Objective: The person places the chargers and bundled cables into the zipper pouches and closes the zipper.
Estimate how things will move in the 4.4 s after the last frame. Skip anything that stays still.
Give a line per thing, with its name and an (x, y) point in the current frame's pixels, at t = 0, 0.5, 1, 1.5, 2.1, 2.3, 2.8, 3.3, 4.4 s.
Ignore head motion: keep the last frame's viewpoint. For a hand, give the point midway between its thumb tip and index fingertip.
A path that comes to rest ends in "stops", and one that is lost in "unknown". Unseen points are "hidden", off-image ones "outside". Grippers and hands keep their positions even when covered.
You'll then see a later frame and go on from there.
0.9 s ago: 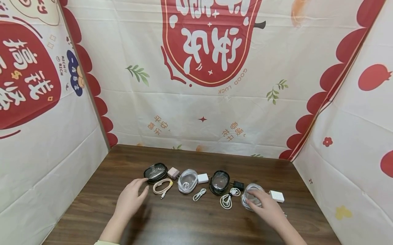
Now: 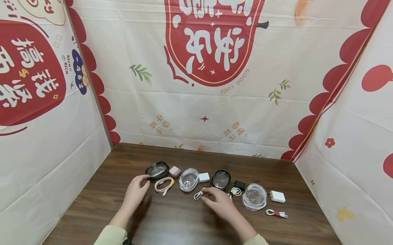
black zipper pouch with clear lid: (157, 171) (157, 171) (157, 171) (158, 170) (159, 168) (159, 168) (159, 169) (155, 172) (151, 176)
left hand: (156, 178) (154, 175) (155, 173) (157, 173) (157, 170) (157, 169) (155, 168) (151, 169) (148, 171)
right hand: (207, 194) (190, 195) (180, 192) (175, 193) (175, 191) stops

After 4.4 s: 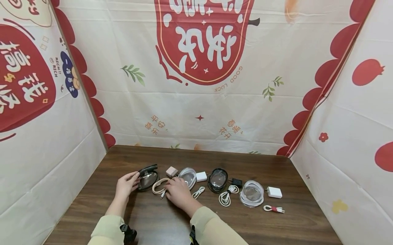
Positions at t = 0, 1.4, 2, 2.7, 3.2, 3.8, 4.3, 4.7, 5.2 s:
black zipper pouch with clear lid: (147, 178) (147, 183) (152, 189) (155, 192) stops
coiled pale pink cable: (161, 186) (161, 187) (157, 190) (156, 192) (156, 193) (154, 194) (157, 194) (153, 195) (154, 195)
left hand: (144, 173) (144, 177) (150, 183) (154, 186) stops
right hand: (171, 190) (171, 191) (169, 193) (168, 195) (167, 197) (164, 199) (171, 191) (163, 194) (164, 194)

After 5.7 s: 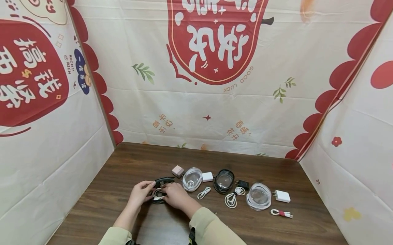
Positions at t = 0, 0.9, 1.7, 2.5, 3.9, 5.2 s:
right hand: (168, 195) (176, 192) (175, 195) (176, 193) (186, 171) (186, 166)

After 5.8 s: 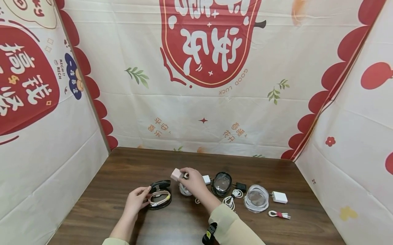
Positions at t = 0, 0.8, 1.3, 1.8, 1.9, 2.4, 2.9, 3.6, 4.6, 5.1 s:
black zipper pouch with clear lid: (159, 195) (162, 199) (164, 201) stops
pink charger: (177, 175) (173, 194) (166, 202) (163, 204) stops
left hand: (157, 189) (160, 193) (162, 194) (162, 195) (161, 195) (161, 195) (161, 194) (161, 199) (164, 192) (163, 194)
right hand: (185, 175) (181, 194) (174, 202) (172, 203) (172, 203) (173, 203) (179, 197) (178, 194) (169, 210) (170, 211)

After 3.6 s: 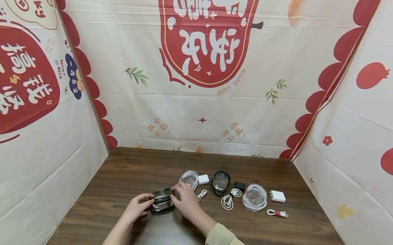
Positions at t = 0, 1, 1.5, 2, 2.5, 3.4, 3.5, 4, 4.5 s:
left hand: (160, 198) (163, 191) (162, 193) (161, 195) (159, 200) (159, 196) (158, 197) (159, 199) (157, 194)
right hand: (177, 193) (168, 208) (169, 210) (169, 210) (170, 211) (171, 207) stops

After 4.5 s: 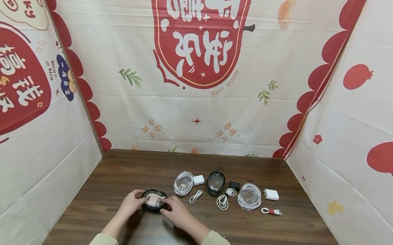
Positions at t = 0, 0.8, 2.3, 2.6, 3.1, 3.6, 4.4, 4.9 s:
left hand: (152, 196) (157, 191) (163, 205) stops
right hand: (167, 206) (172, 199) (172, 201) (172, 201) (173, 198) (174, 202) (171, 213) (177, 203)

